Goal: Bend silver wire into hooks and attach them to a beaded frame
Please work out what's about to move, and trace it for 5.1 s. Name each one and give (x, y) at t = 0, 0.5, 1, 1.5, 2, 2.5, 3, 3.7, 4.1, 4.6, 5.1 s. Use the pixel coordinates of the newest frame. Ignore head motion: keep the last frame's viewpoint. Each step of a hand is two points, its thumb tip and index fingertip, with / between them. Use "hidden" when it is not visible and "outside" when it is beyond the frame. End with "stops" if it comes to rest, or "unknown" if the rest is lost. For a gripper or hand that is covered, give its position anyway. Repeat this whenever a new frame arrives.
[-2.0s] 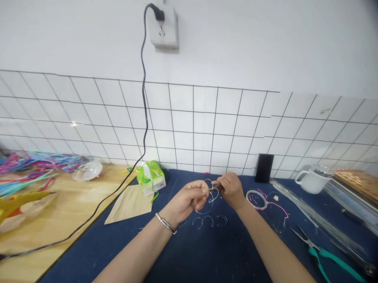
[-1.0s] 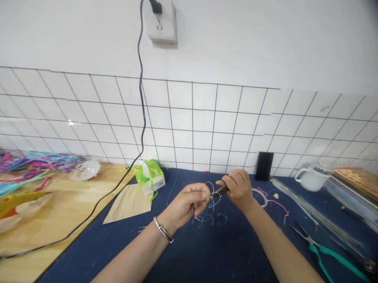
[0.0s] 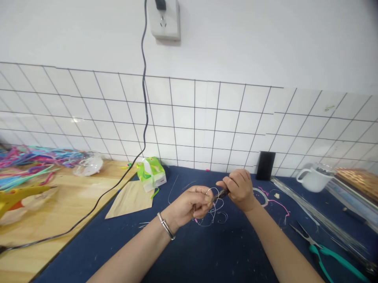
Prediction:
small black and yellow pliers: (224, 192) (224, 192) (224, 191) (224, 189) (223, 188) stops
beaded silver wire ring frame with hooks: (207, 208) (208, 210) (211, 206) (210, 200) (211, 195) (210, 191) stops
left hand: (211, 201)/(209, 204) (210, 202)/(208, 205) (213, 199)/(210, 203) (212, 195)/(210, 200) (212, 193)/(209, 198) (210, 191)/(208, 198) (208, 191)/(208, 197) (210, 187)/(209, 193) (209, 186)/(209, 191) (212, 188)/(209, 194) (212, 189)/(210, 195)

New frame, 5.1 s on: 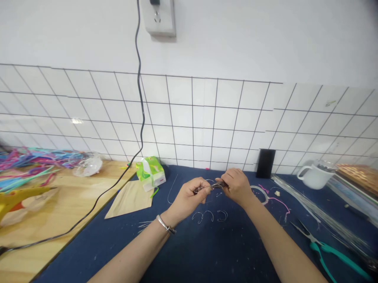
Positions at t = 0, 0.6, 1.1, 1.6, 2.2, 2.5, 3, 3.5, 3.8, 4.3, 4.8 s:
small black and yellow pliers: (223, 184) (222, 185) (222, 184) (228, 174) (226, 176) (225, 177) (225, 178) (224, 178) (221, 182) (220, 187) (220, 184)
right hand: (219, 180)/(225, 183) (219, 181)/(226, 185) (219, 181)/(225, 185) (222, 175)/(221, 179) (219, 182)/(220, 186) (219, 183)/(221, 188) (218, 184)/(222, 188) (218, 183)/(220, 189) (217, 190)/(219, 192) (218, 192)/(221, 196) (217, 191)/(217, 193)

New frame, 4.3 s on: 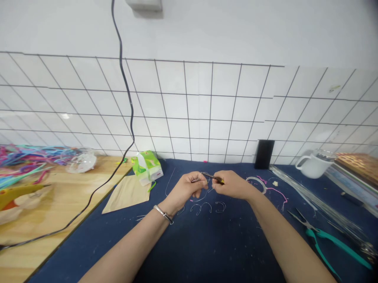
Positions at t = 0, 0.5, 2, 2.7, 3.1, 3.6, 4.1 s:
small black and yellow pliers: (217, 179) (217, 176) (219, 171) (233, 183) (239, 216) (236, 218) (233, 220)
beaded silver wire ring frame with hooks: (201, 186) (201, 185) (200, 183) (213, 198) (216, 232) (211, 235) (210, 237)
left hand: (207, 182)/(207, 185) (206, 179)/(206, 184) (204, 177)/(204, 180) (212, 187)/(215, 191) (212, 212)/(219, 221) (205, 210)/(215, 223) (211, 220)/(214, 226)
right hand: (215, 185)/(218, 188) (214, 183)/(215, 186) (213, 181)/(213, 183) (226, 191)/(225, 193) (229, 222)/(228, 224) (225, 223)/(225, 227) (223, 226)/(224, 229)

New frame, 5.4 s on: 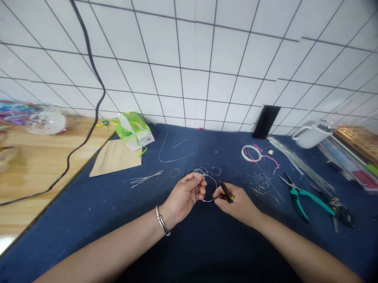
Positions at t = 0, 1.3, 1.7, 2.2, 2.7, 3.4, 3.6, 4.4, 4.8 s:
small black and yellow pliers: (228, 195) (225, 195) (233, 187) (236, 182) stops
beaded silver wire ring frame with hooks: (206, 187) (207, 186) (209, 188) (215, 202) (215, 203) (214, 199) stops
left hand: (202, 176)/(204, 179) (200, 176)/(203, 181) (203, 179)/(204, 182) (211, 187)/(213, 192) (212, 188)/(214, 195) (211, 186)/(212, 191) stops
right hand: (218, 201)/(217, 200) (213, 200)/(214, 201) (221, 193)/(221, 195) (224, 186)/(224, 189) (222, 192)/(222, 186) (222, 191)/(222, 191) (222, 192)/(222, 191) (220, 195)/(222, 191) (223, 194)/(225, 190)

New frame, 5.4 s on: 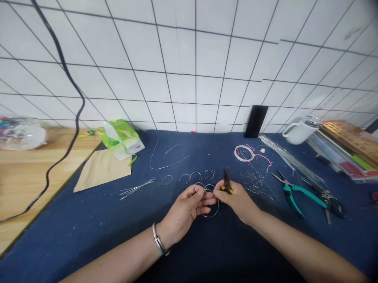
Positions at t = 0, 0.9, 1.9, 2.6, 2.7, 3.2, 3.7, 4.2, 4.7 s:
small black and yellow pliers: (227, 185) (226, 187) (221, 189) (221, 190) (221, 189) (222, 188) (217, 184) (207, 173) (200, 169)
beaded silver wire ring frame with hooks: (208, 202) (208, 207) (204, 219) (206, 218) (206, 218) (207, 220) (202, 213) (196, 204) (196, 208)
left hand: (204, 190)/(205, 193) (206, 194)/(206, 188) (208, 201)/(203, 200) (209, 199)/(205, 198) (210, 200)/(204, 198) (210, 202)/(205, 200) (208, 201)/(201, 198) (200, 196)/(196, 191) (192, 193)/(196, 189)
right hand: (216, 192)/(216, 192) (217, 194)/(216, 196) (212, 199)/(212, 200) (211, 200)/(212, 200) (211, 200)/(213, 200) (211, 199)/(213, 197) (207, 196)/(208, 195) (200, 187)/(201, 186) (195, 184)/(194, 184)

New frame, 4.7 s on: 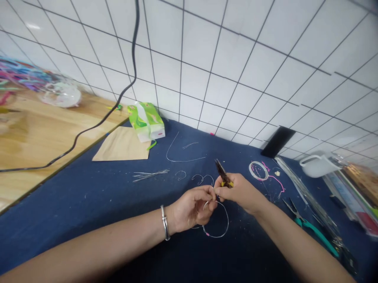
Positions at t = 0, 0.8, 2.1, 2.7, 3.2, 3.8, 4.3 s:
small black and yellow pliers: (224, 178) (229, 185) (230, 191) (228, 193) (227, 190) (229, 190) (231, 192)
beaded silver wire ring frame with hooks: (214, 219) (216, 212) (215, 212) (215, 210) (214, 207) (220, 207) (218, 206)
left hand: (212, 200)/(216, 198) (219, 194)/(217, 199) (218, 195)/(215, 196) (217, 195)/(215, 193) (217, 193)/(215, 192) (220, 196)/(217, 195) (218, 192)/(217, 195)
right hand: (217, 192)/(216, 192) (223, 196)/(223, 198) (220, 200)/(221, 199) (220, 200)/(222, 201) (218, 200)/(219, 200) (220, 194)/(219, 198) (219, 194)/(220, 195)

